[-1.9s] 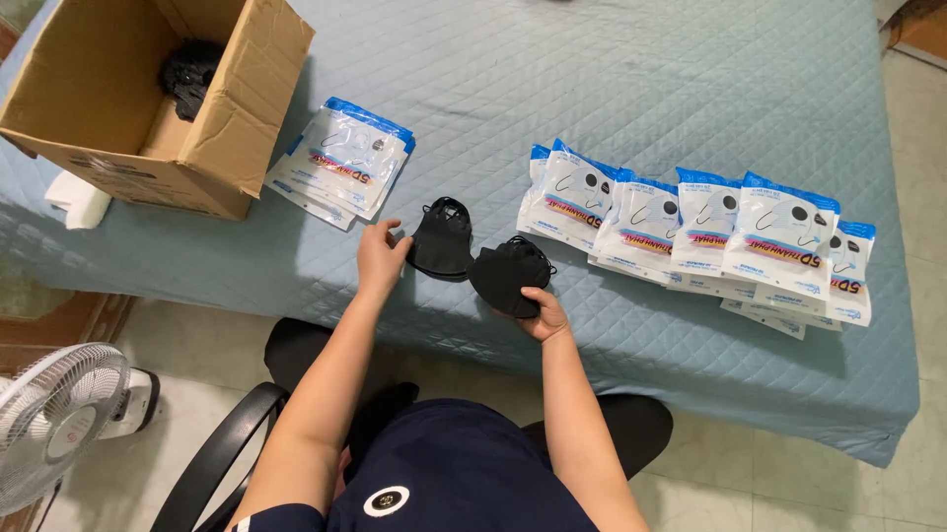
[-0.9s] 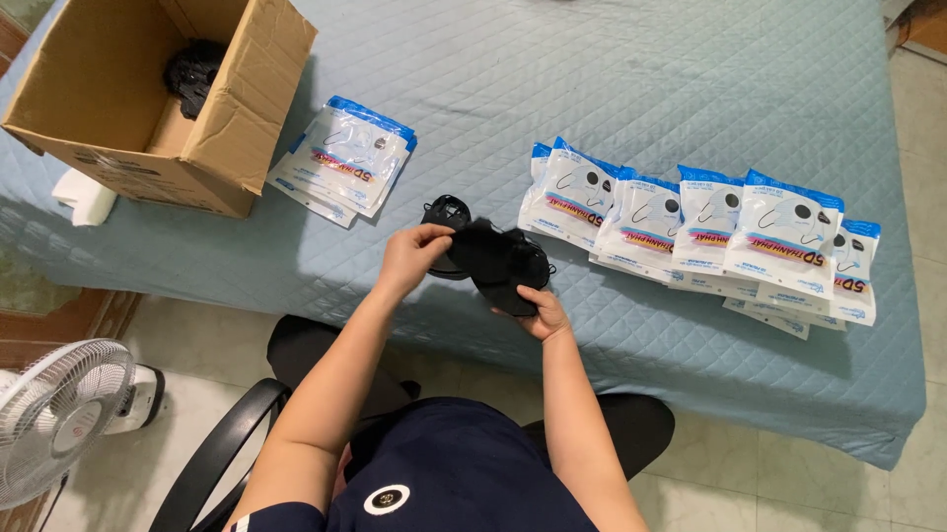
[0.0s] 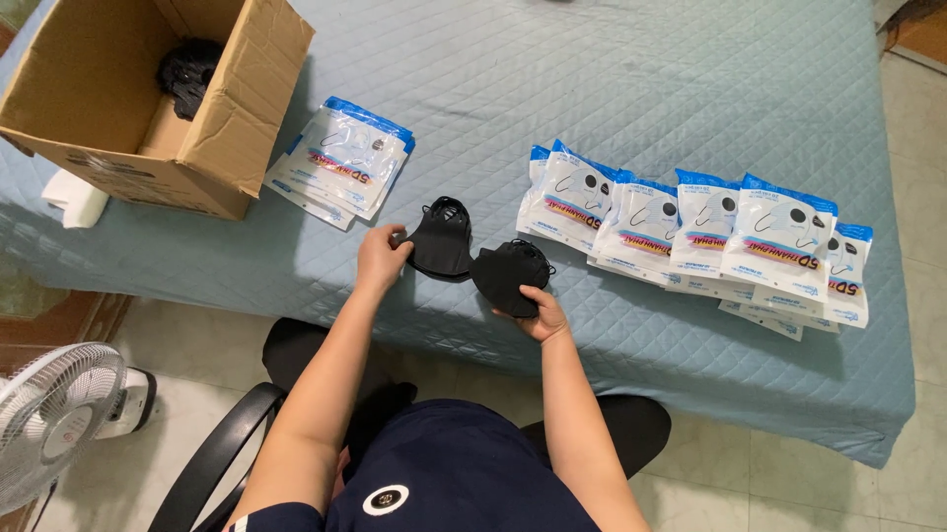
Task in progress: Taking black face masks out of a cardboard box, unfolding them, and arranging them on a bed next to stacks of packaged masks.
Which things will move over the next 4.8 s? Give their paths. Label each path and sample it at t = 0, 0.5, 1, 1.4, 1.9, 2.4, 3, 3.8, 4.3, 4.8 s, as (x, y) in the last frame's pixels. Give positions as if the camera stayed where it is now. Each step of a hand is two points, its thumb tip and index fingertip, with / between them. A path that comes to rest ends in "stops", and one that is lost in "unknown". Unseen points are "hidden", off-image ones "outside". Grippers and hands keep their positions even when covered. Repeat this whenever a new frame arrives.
black face mask: hidden hidden (501, 276) (483, 261) (441, 236) (442, 234) (442, 234) (442, 234) hidden hidden
black face mask: hidden hidden hidden hidden hidden hidden hidden (498, 271) (439, 234) (441, 240)
left hand: (410, 245)/(404, 230) (475, 269)/(469, 254) (468, 271)/(468, 254) (449, 243)/(454, 231) (406, 238)/(408, 230) (443, 241)/(440, 228) (478, 270)/(475, 265) (465, 256)/(470, 247) (402, 237)/(402, 228) (410, 240)/(404, 224)

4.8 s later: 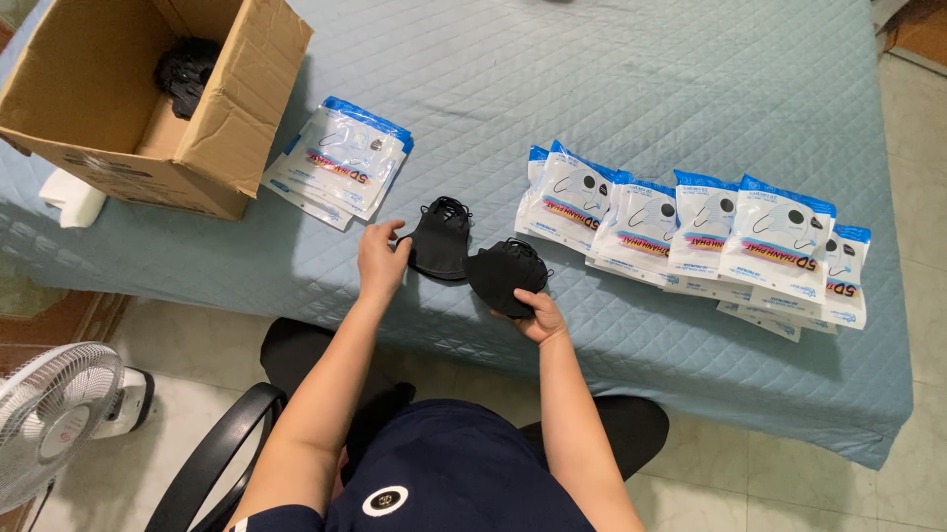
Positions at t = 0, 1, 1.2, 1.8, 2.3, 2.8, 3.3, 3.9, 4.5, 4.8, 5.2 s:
black face mask: hidden (475, 231) (445, 227) (438, 236) (438, 236) (438, 236) hidden hidden hidden hidden hidden
black face mask: hidden hidden hidden hidden hidden hidden hidden hidden hidden (490, 259) (438, 237)
left hand: (407, 241)/(402, 225) (433, 223)/(436, 215) (411, 228)/(412, 221) (409, 242)/(403, 228) (474, 263)/(468, 248) (467, 269)/(469, 262) (413, 231)/(415, 221) (408, 240)/(401, 222) (474, 264)/(473, 255) (459, 245)/(460, 238) (404, 239)/(402, 233)

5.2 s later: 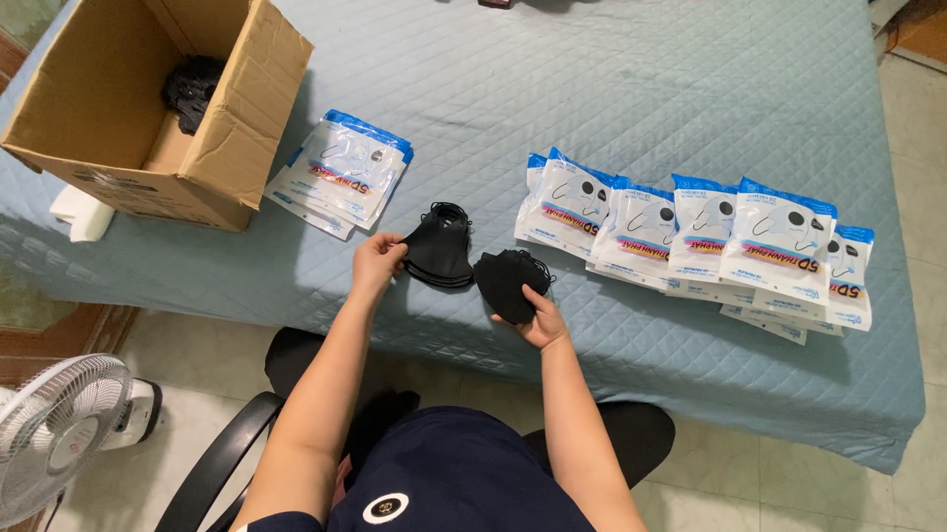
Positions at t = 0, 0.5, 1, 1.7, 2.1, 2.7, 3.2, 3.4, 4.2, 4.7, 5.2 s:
black face mask: hidden hidden hidden (453, 228) (438, 245) (435, 242) (435, 242) (435, 242) hidden hidden hidden
black face mask: hidden hidden hidden hidden hidden hidden hidden hidden (460, 234) (436, 238) (436, 238)
left hand: (403, 248)/(402, 243) (431, 251)/(429, 239) (476, 280)/(472, 258) (424, 236)/(422, 224) (407, 253)/(406, 237) (410, 249)/(399, 230) (476, 289)/(475, 265) (474, 289)/(473, 270) (424, 232)/(427, 225) (405, 248)/(403, 239) (479, 276)/(470, 251)

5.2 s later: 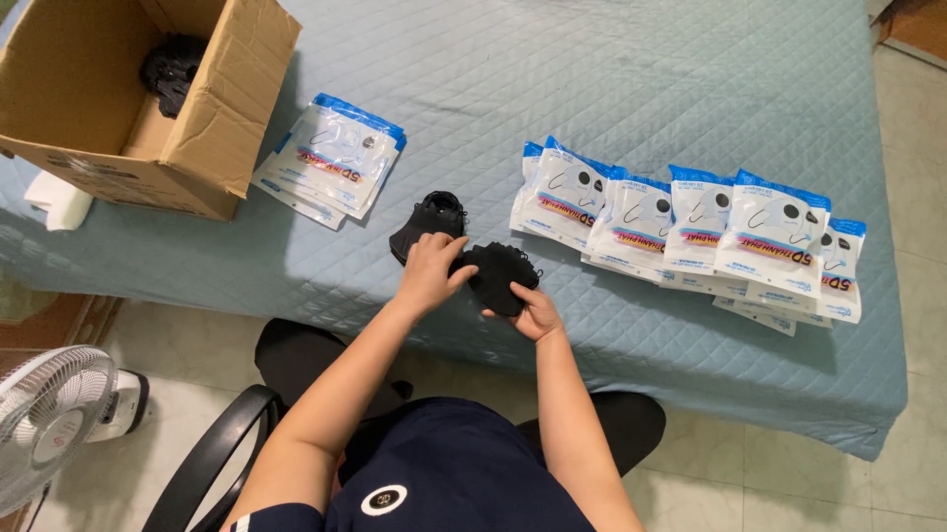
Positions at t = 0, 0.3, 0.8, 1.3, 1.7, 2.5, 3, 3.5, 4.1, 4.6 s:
bunch of black face masks: (502, 276) (501, 277) (502, 280) (488, 286) (484, 286) (498, 264) (483, 290) (485, 336) (484, 372) (485, 369)
black face mask: hidden hidden (475, 266) (448, 240) (447, 220) (433, 235) stops
left hand: (474, 267)/(465, 242) (469, 272)/(468, 253) (444, 237)/(450, 229) (423, 214)/(423, 208) (418, 193)/(418, 188) (396, 236)/(385, 219) (439, 285)/(436, 266) (463, 328)/(470, 302) (458, 377)/(454, 337) (454, 360)/(454, 345)
right hand: (510, 284)/(499, 267) (509, 284)/(499, 266) (509, 284)/(497, 267) (507, 290)/(497, 277) (507, 298)/(498, 280) (519, 280)/(514, 265) (519, 290)/(504, 279) (517, 328)/(500, 322) (508, 358)/(485, 336) (504, 349)/(471, 337)

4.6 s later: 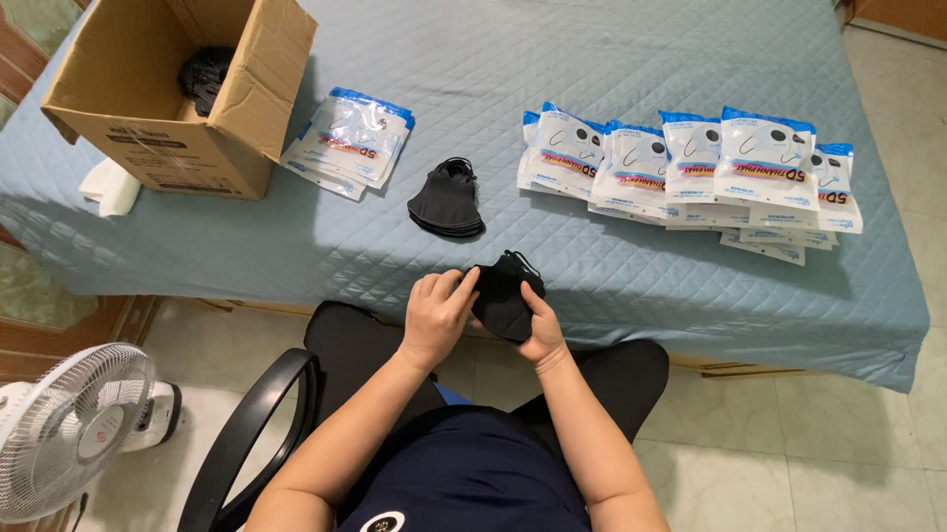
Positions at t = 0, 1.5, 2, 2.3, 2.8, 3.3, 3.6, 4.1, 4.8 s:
bunch of black face masks: (506, 297) (518, 237) (518, 237) (521, 237) (518, 243) (517, 236) stops
black face mask: hidden hidden hidden hidden (490, 179) (448, 196) (449, 191) (449, 191) hidden
left hand: (477, 289)/(476, 271) (413, 196)/(416, 185) (496, 228)/(483, 213) (493, 231)/(492, 225) (456, 174)/(458, 168) (416, 197)/(416, 190) (425, 192)/(418, 174) (494, 225)/(489, 207) (444, 171)/(443, 160)
right hand: (523, 279)/(490, 273) (534, 226)/(515, 222) (530, 231)/(517, 220) (528, 230)/(516, 220) (527, 235)/(518, 221) (533, 229)/(519, 222) (530, 229)/(518, 218) (529, 232)/(517, 217) (526, 236)/(518, 222)

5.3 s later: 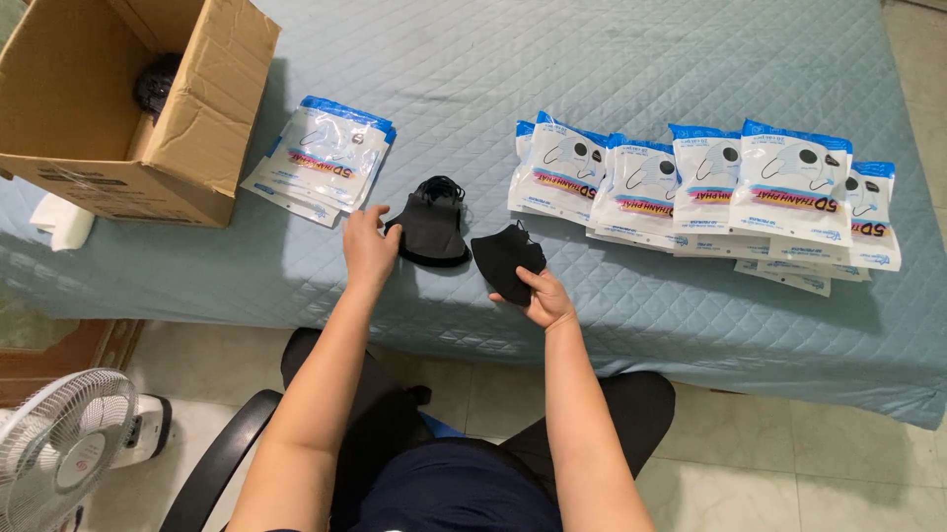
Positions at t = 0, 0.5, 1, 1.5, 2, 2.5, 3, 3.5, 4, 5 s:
bunch of black face masks: (507, 263) (507, 264) (506, 268) (462, 231) hidden hidden hidden hidden hidden hidden
stack of black face masks: (432, 226) (432, 226) (432, 226) (432, 226) (411, 217) (397, 246) (332, 269) (356, 322) (264, 306) (216, 303)
blue and white mask bag: (329, 152) (329, 152) (329, 152) (329, 152) (329, 152) (329, 152) (329, 152) (329, 152) (329, 152) (382, 155)
black face mask: hidden hidden (451, 209) (424, 227) hidden hidden hidden hidden hidden hidden
left hand: (394, 227)/(385, 210) (477, 249)/(477, 236) (413, 201)/(415, 192) (399, 228)/(398, 221) (428, 228)/(412, 219) (429, 245)/(417, 230) (384, 261)/(368, 247) (422, 305)/(410, 286) (370, 299)/(362, 290) (338, 319)/(329, 301)
right hand: (516, 270)/(509, 249) (514, 270)/(508, 248) (523, 261)/(515, 237) (475, 218)/(479, 206) (438, 239)/(473, 226) (425, 251)/(450, 232) (430, 277)/(463, 259) (467, 265)/(453, 252) (386, 246)/(375, 241) (383, 191)/(391, 199)

